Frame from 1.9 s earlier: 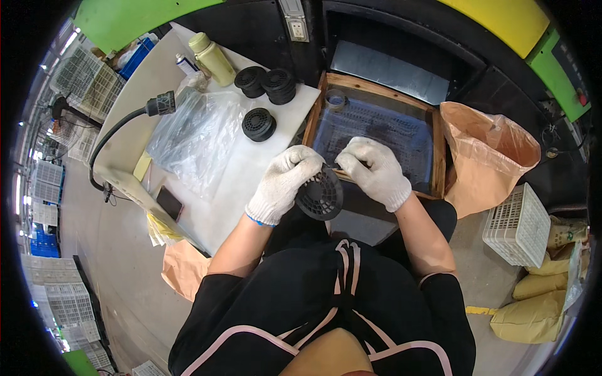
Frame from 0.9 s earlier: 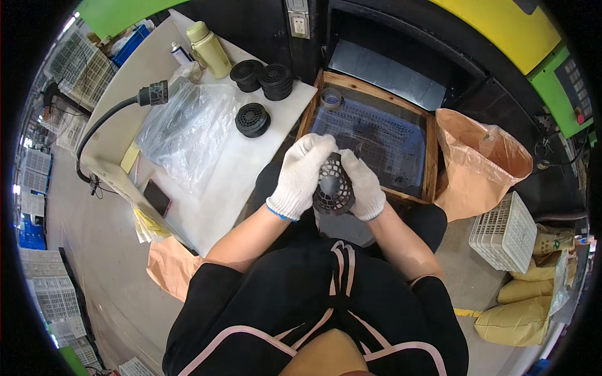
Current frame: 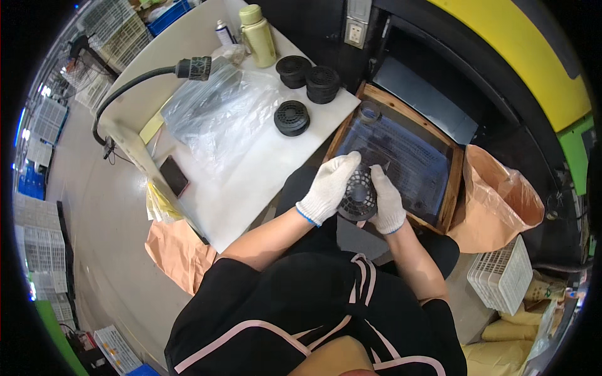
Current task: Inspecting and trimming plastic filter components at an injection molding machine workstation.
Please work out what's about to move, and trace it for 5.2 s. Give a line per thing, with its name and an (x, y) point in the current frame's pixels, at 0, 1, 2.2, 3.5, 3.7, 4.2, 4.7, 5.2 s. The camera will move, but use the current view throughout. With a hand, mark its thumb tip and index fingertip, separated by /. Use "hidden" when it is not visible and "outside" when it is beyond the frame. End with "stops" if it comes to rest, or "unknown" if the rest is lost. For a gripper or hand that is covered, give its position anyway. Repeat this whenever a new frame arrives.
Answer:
black perforated filter disc: (357, 194) (317, 138) (307, 126) (288, 108) (291, 100) stops
short stack of black filter discs: (292, 118) (324, 128) (310, 130) (290, 112) (292, 103) stops
small trimming knife: (386, 169) (347, 171) (340, 172) (323, 135) (336, 137) (350, 118) (343, 101) (352, 104)
left hand: (355, 158)/(360, 169) (309, 125)/(303, 108) (267, 124)/(261, 95) (289, 113)/(291, 117) (290, 99)/(286, 108) (272, 77)/(267, 83) (281, 53)/(284, 67) (274, 58)/(274, 72)
right hand: (373, 165)/(356, 173) (330, 137)/(332, 145) (313, 142)/(320, 131) (304, 134)/(310, 132) (316, 137)/(322, 130) (341, 116)/(342, 116) (328, 98)/(330, 90) (334, 103)/(335, 97)

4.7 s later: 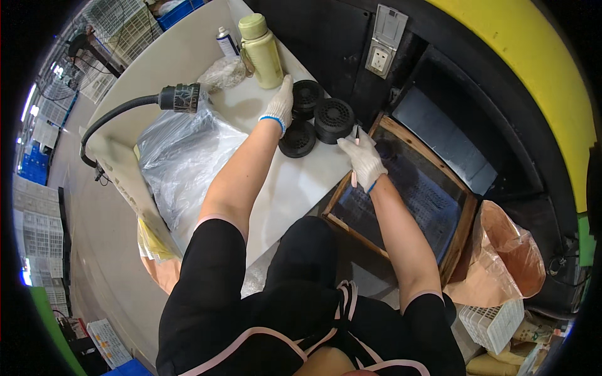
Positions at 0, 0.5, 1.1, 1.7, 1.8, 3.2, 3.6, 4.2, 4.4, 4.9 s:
small trimming knife: (357, 143) (367, 145) (369, 236) (389, 242) (390, 243) (384, 240) stops
left hand: (289, 75)/(293, 89) (281, 81)/(282, 94) (278, 199)/(277, 185) (285, 209)/(283, 190) (283, 207)/(280, 189) (269, 173)/(261, 159) unknown
right hand: (340, 140)/(344, 126) (347, 142)/(348, 133) (364, 242)/(369, 233) (384, 248)/(389, 239) (385, 247)/(391, 238) (377, 248)/(382, 238) stops

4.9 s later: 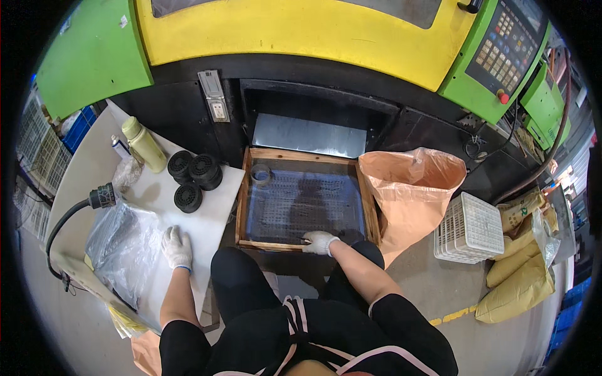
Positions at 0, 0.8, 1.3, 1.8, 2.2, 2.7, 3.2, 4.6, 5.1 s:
black perforated filter disc: hidden hidden (319, 222) (319, 222) (319, 222) (319, 222) (319, 222) (305, 233) (306, 232)
small trimming knife: (306, 241) (306, 241) (305, 241) (306, 233) (295, 226) hidden hidden hidden hidden
right hand: (303, 250)/(305, 241) (302, 250)/(305, 241) (302, 250)/(305, 243) (301, 240)/(307, 238) (303, 226)/(304, 221) (332, 183)/(331, 187) (309, 227)/(319, 216) (311, 245)/(310, 219) (315, 242)/(306, 220)

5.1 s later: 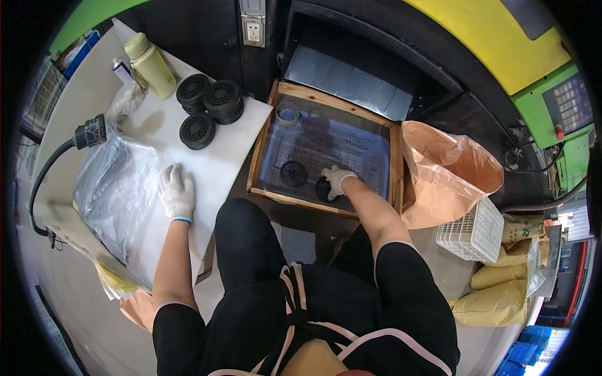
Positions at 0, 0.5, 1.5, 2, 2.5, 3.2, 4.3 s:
black perforated filter disc: (293, 174) (293, 174) (293, 174) (293, 174) (291, 172) (317, 211) (305, 193)
small trimming knife: hidden hidden hidden (335, 176) (339, 161) (338, 175) (356, 176)
left hand: (187, 175)/(178, 165) (187, 175)/(177, 165) (187, 175)/(177, 165) (317, 181)/(316, 179) (313, 168)/(315, 171) (302, 158)/(307, 173) (250, 179)/(287, 171)
right hand: (331, 200)/(324, 173) (329, 200)/(325, 173) (333, 197)/(328, 173) (333, 182)/(339, 176) (332, 164)/(333, 168) (328, 178)/(312, 190) (336, 177)/(320, 184)

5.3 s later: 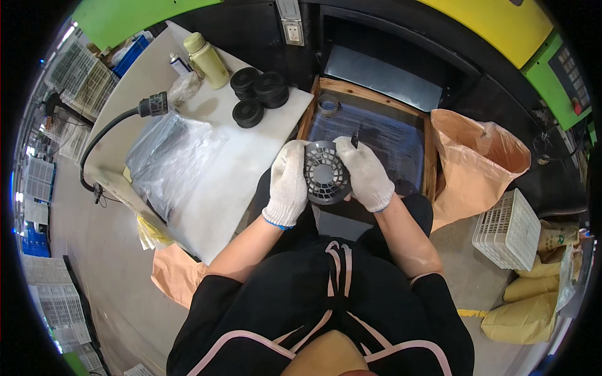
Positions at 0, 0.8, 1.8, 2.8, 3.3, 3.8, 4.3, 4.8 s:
black perforated filter disc: (325, 173) (317, 154) (245, 159) stops
black perforated filter disc: (365, 171) (365, 171) (365, 171) (308, 148) (310, 156) (320, 158) (315, 173) (310, 178)
small trimming knife: (355, 141) (365, 149) (367, 164) (336, 128) (367, 132) (373, 152) (368, 172) (366, 148)
left hand: (295, 143)/(313, 148) (305, 155)/(306, 143) (237, 157)/(228, 150) (225, 161)/(224, 157) (305, 154)/(312, 139) (288, 155)/(298, 144) (311, 169)/(309, 152) (302, 156)/(307, 154)
right hand: (339, 139)/(330, 158) (343, 154)/(341, 159) (355, 165)/(359, 171) (320, 135)/(323, 137) (346, 146)/(338, 147) (348, 155)/(345, 158) (342, 174)/(345, 171) (358, 154)/(346, 149)

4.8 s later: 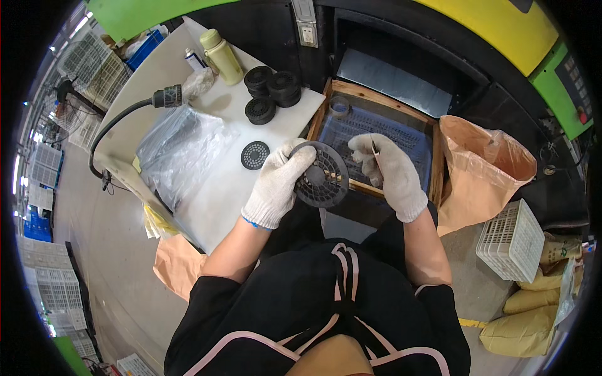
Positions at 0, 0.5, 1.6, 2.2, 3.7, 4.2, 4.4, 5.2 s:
black perforated filter disc: (319, 175) (323, 189) (320, 158) (324, 193) (339, 189) (336, 198) (337, 178) (334, 193)
small trimming knife: (374, 149) (352, 180) (365, 176) (351, 175) (363, 169) (365, 172) (375, 157) hidden
left hand: (312, 153)/(316, 151) (317, 171)/(320, 165) (304, 156)/(305, 141) (315, 170)/(320, 171) (334, 154)/(336, 156) (330, 159)/(335, 160) (325, 145)/(334, 146) (320, 156)/(326, 162)
right hand: (366, 154)/(355, 149) (353, 166)/(351, 165) (344, 175)/(350, 175) (356, 171)/(354, 166) (347, 162)/(347, 171) (344, 167)/(338, 175) (358, 152)/(347, 163) (341, 162)/(328, 175)

